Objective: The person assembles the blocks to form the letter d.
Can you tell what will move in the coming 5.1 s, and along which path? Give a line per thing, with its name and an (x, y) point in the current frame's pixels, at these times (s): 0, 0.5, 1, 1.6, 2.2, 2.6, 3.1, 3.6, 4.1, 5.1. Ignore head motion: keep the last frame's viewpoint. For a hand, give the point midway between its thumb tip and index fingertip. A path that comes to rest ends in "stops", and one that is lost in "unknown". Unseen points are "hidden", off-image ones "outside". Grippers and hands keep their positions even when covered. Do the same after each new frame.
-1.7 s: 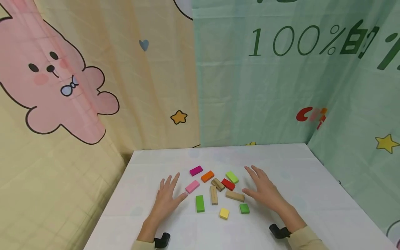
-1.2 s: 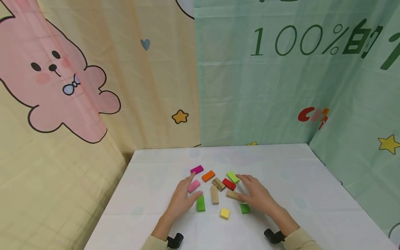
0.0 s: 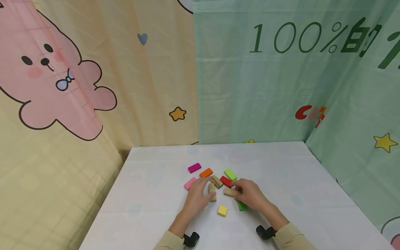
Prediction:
long plain wooden block: (233, 193) (233, 194) (232, 195) (234, 191) (240, 188) (243, 189) stops
left hand: (212, 186) (219, 188) (222, 189) (227, 189) (234, 185) (239, 186) (240, 188) (241, 189) stops
right hand: (230, 193) (230, 196) (229, 195) (232, 192) (239, 188) (243, 187) stops

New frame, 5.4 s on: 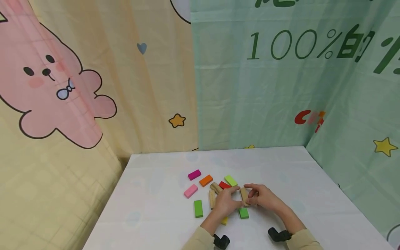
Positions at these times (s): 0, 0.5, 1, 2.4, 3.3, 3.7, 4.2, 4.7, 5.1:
long plain wooden block: (212, 199) (212, 199) (212, 199) (213, 199) (214, 196) (217, 191) (224, 187) (229, 184) (233, 182)
left hand: (242, 196) (237, 191) (220, 182) (209, 190) (210, 190) (213, 185) (220, 183) (226, 183) (231, 183)
right hand: (244, 195) (242, 191) (229, 191) (210, 201) (211, 194) (215, 190) (222, 184) (227, 182) (231, 181)

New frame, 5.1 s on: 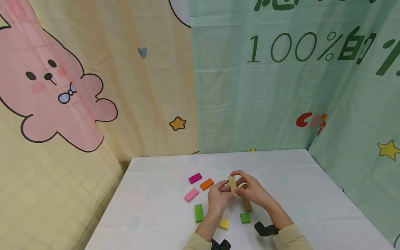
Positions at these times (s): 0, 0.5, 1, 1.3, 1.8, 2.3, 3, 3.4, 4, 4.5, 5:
long plain wooden block: (233, 186) (239, 183) (241, 182) (241, 181) (240, 183) (240, 185) (240, 190) stops
left hand: (231, 187) (237, 191) (240, 196) (243, 198) (245, 202) (244, 202) (247, 203) (254, 212) (255, 218) (255, 220) (254, 221)
right hand: (231, 184) (238, 181) (240, 179) (241, 180) (240, 182) (240, 185) (240, 181) (237, 177) (231, 183) (230, 186) (228, 188)

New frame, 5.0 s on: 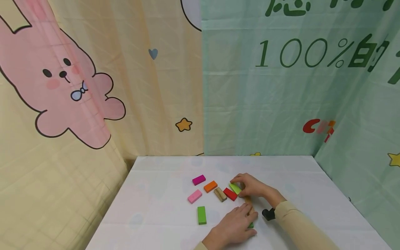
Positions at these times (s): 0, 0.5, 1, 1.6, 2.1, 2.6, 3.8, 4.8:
lime green block: (236, 188) (235, 189) (236, 186) (235, 182) (236, 178) (237, 175) (242, 175) (242, 176)
right hand: (232, 190) (232, 191) (232, 188) (231, 182) (233, 179) (235, 176) (239, 176) (239, 179)

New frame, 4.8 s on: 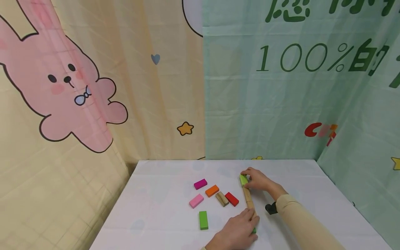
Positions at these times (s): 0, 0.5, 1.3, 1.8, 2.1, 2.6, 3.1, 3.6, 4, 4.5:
right hand: (241, 182) (241, 181) (242, 179) (238, 179) (236, 181) (233, 188) (230, 193) (229, 199) stops

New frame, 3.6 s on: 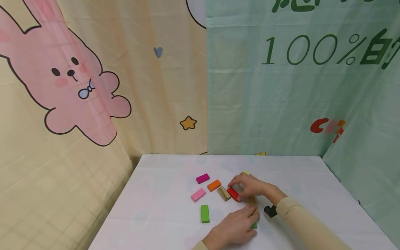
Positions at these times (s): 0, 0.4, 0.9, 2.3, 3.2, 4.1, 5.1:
red block: (234, 194) (234, 194) (234, 193) (237, 180) (241, 171) (242, 163) (245, 165)
right hand: (231, 195) (231, 196) (231, 195) (235, 182) (239, 173) (241, 165) (243, 166)

